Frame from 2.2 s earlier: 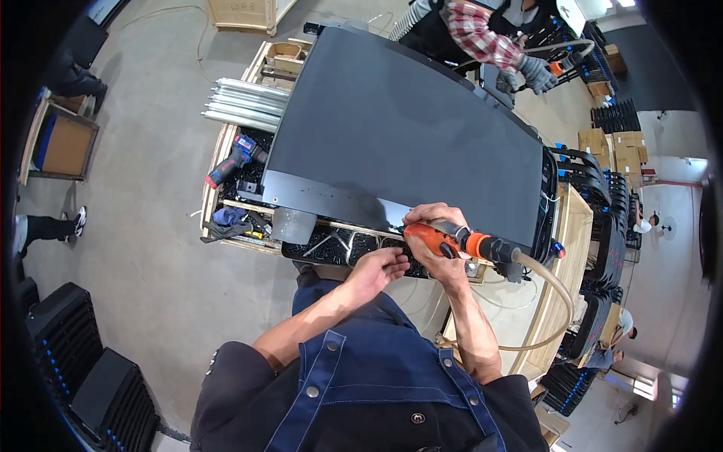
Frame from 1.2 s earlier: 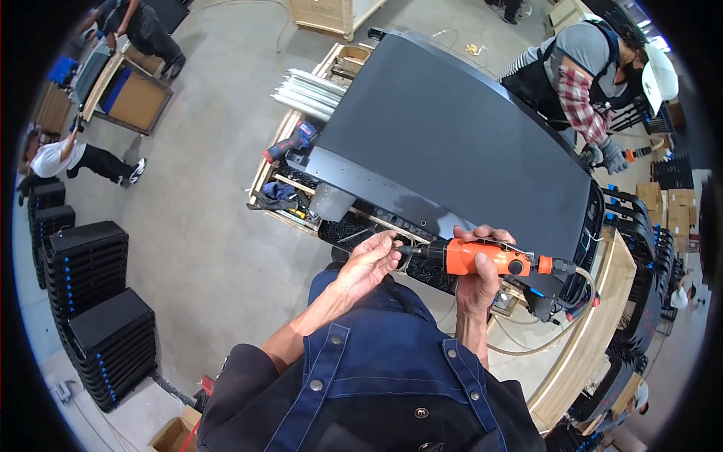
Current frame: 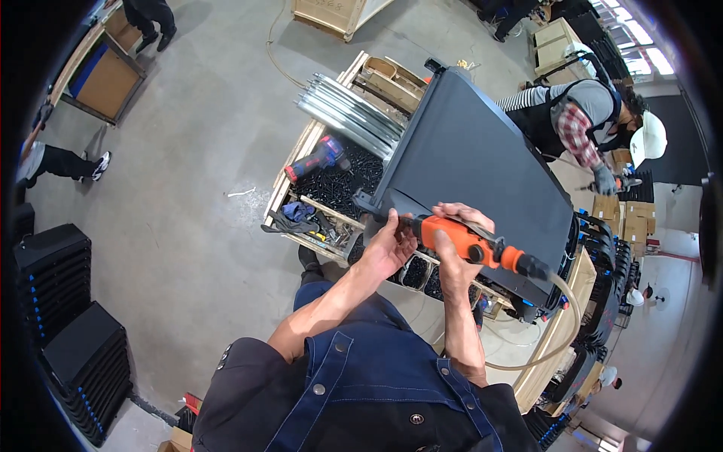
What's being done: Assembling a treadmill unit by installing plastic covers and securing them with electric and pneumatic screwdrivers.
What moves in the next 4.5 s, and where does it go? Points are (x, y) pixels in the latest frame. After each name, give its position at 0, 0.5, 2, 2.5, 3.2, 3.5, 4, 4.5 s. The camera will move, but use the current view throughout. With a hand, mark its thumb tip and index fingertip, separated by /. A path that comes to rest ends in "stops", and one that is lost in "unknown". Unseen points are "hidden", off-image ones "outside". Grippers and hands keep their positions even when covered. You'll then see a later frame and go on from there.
orange pneumatic screwdriver: (465, 244) (452, 208) (509, 314) (507, 309) (507, 309) (507, 309) (507, 309) hidden
steel roller with black pulley: hidden hidden hidden hidden (480, 375) (480, 370) (518, 373) (575, 333)
left hand: (391, 210)/(407, 220) (477, 223)/(456, 203) (523, 280)/(526, 278) (522, 275)/(522, 271) (508, 290)/(509, 285) (492, 324)/(484, 321) (517, 354)/(509, 355) (597, 337)/(595, 324)
right hand: (439, 231)/(465, 213) (403, 211)/(419, 185) (504, 311)/(508, 310) (503, 337)/(500, 329) (479, 368)/(474, 375) (479, 365)/(472, 369) (510, 374)/(508, 376) (548, 349)/(546, 344)

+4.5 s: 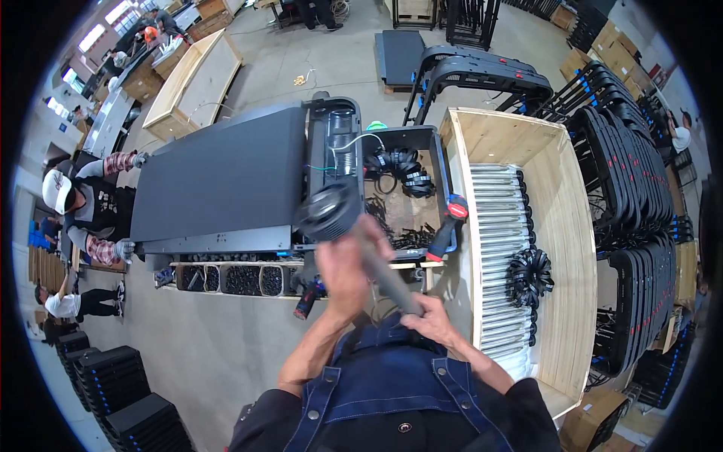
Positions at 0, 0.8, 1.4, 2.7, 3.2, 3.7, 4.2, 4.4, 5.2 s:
steel roller with black pulley: (373, 262) (339, 245) (369, 263) (279, 96) (270, 108) (276, 236) (296, 240) (300, 242) (277, 238)
black rubber drive belt: hidden (397, 185) (367, 246) (342, 91) (292, 100) (284, 102) (325, 103) stops
left hand: (352, 241)/(370, 211) (340, 242)/(348, 245) (368, 260)/(360, 242) (284, 118)/(279, 111) (263, 150)/(256, 141) (288, 250)/(284, 252) (304, 254)/(302, 256) (306, 252)/(304, 254) (282, 246)/(278, 247)
right hand: (404, 317)/(402, 306) (395, 193)/(398, 194) (378, 238)/(375, 239) (326, 75)/(337, 85) (265, 94)/(282, 104) (273, 96)/(287, 99) (316, 97)/(334, 103) (325, 103)/(339, 111) (329, 94)/(340, 107)

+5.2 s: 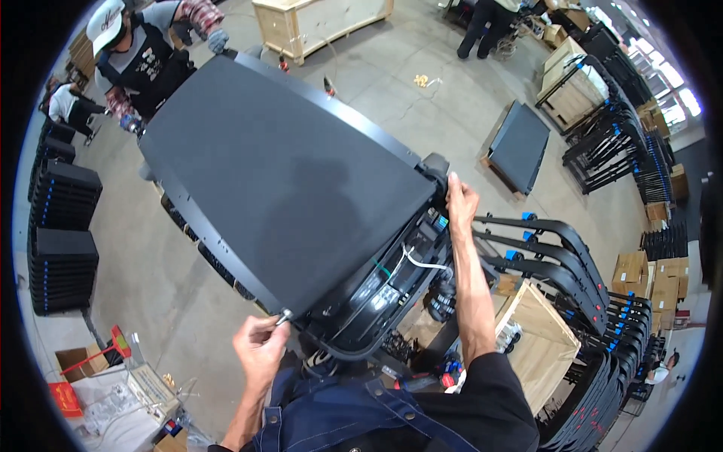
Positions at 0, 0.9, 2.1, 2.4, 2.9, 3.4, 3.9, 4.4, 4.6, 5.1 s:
steel roller with black pulley: (285, 315) (304, 321) (412, 186) (416, 184) (436, 177) (314, 319) (318, 320) hidden hidden hidden
long black bolt: hidden hidden hidden hidden hidden hidden hidden (357, 348) (340, 350) (326, 330)
left hand: (285, 328)/(280, 327) (265, 340)/(257, 338) (272, 359)/(264, 353) (303, 348)/(291, 345) (314, 336)/(302, 333) (315, 327)/(305, 315) (314, 327)/(309, 318) (316, 321)/(329, 323) (314, 313)/(322, 318) (306, 320)/(314, 318)
right hand: (453, 176)/(448, 196) (451, 180)/(451, 198) (445, 187)/(447, 193) (450, 186)/(451, 192) (454, 178)/(451, 183) (395, 319)/(398, 317) (401, 327)/(405, 323) (364, 362)/(369, 360) (348, 365)/(352, 366) (338, 345)/(338, 340)

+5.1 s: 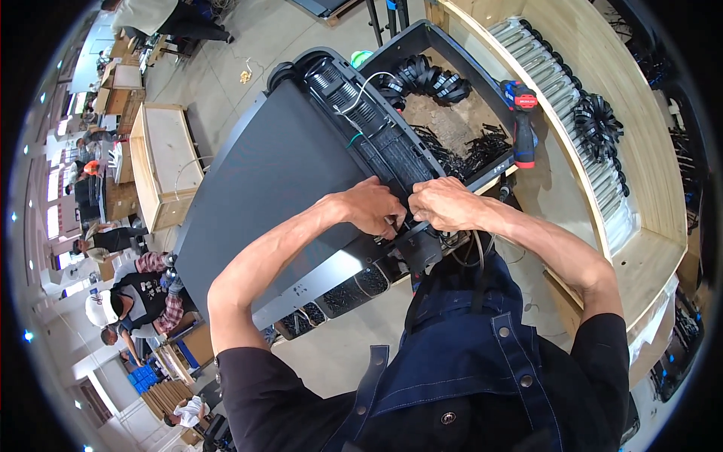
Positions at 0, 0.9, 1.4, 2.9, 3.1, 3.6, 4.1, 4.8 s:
treadmill deck with black running belt: (294, 192) (294, 192) (294, 192) (294, 192) (294, 192) (294, 192) (294, 192) (245, 264)
blue and red cordless drill with long bit: (522, 115) (524, 111) (537, 202) (507, 170) (506, 163) (539, 133) (521, 108) (522, 119)
left hand: (389, 239)/(393, 229) (396, 233)/(393, 225) (392, 239)/(388, 232) (383, 192)/(373, 166) (324, 219)/(303, 210) (318, 257)/(300, 249) (321, 252)/(302, 244) (293, 314)/(261, 298)
right hand: (428, 215)/(423, 213) (517, 124)/(532, 115) (530, 223)/(527, 199) (509, 197)/(502, 187) (506, 192)/(499, 182) (527, 150)/(528, 131) (523, 141)/(531, 120) (334, 285)/(336, 274)

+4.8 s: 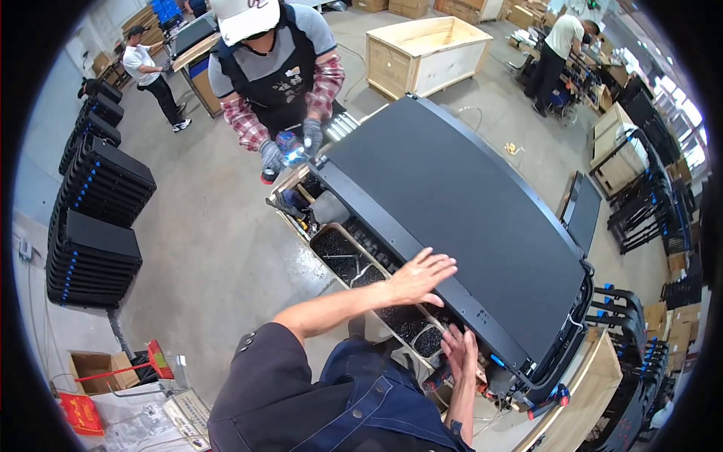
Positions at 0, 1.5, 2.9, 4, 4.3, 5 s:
treadmill deck with black running belt: (458, 226) (526, 220) (453, 257) (465, 237) (470, 243) (470, 243)
left hand: (443, 303)/(457, 266) (525, 174)/(560, 137) (403, 250)/(411, 234) (413, 246)/(416, 233) (415, 239)/(417, 228) (426, 334)/(427, 329)
right hand: (471, 334)/(465, 326) (561, 342)/(552, 298) (454, 302)/(445, 295) (475, 348)/(468, 344) (424, 341)/(419, 345) (433, 368)/(450, 380)

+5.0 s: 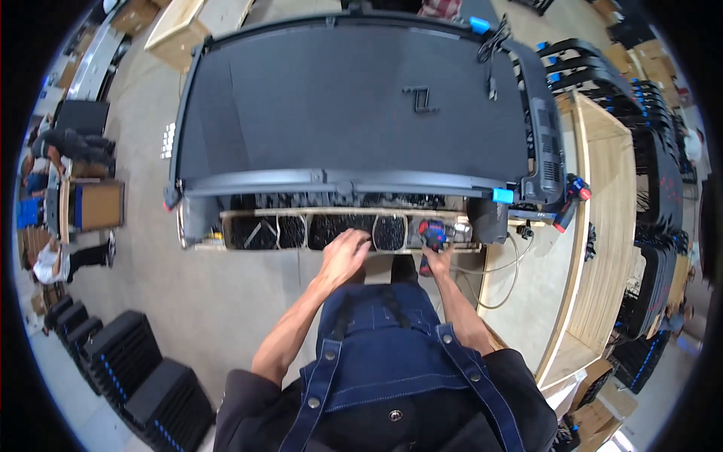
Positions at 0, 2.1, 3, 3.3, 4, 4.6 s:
blue and red cordless drill with short bit: (432, 240) (501, 227) (525, 234) (525, 228) (516, 193) (511, 188)
small black belt guide bracket: (426, 108) (426, 108) (452, 168) (477, 174) (473, 173) (471, 174)
left hand: (366, 243)/(364, 236) (409, 121)/(398, 118) (446, 179)/(443, 174) (464, 176)/(467, 171) stops
right hand: (424, 250)/(453, 245) (487, 245)/(485, 223) (517, 246)/(516, 226) (519, 243)/(519, 222) (528, 216)/(528, 206) (526, 208)/(524, 198)

